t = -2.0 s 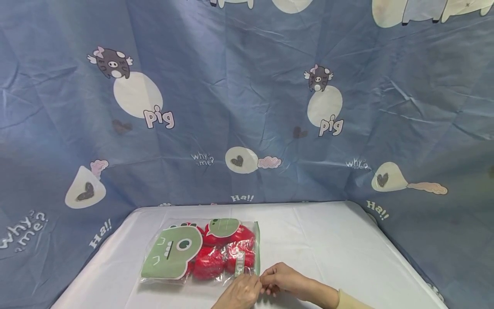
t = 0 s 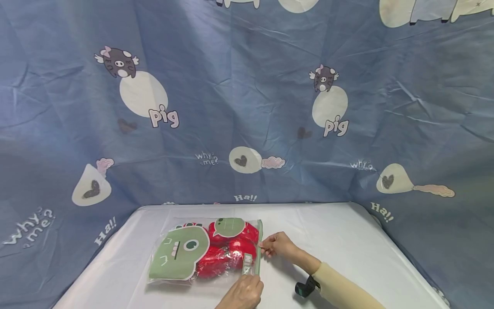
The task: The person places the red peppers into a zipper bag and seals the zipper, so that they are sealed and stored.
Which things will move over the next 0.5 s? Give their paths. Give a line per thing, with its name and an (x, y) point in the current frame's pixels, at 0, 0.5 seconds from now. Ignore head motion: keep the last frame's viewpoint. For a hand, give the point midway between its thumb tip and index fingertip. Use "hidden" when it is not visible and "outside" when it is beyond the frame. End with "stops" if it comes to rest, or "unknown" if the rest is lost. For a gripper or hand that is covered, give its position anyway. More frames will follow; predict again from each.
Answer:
right hand: (255, 247) (254, 235)

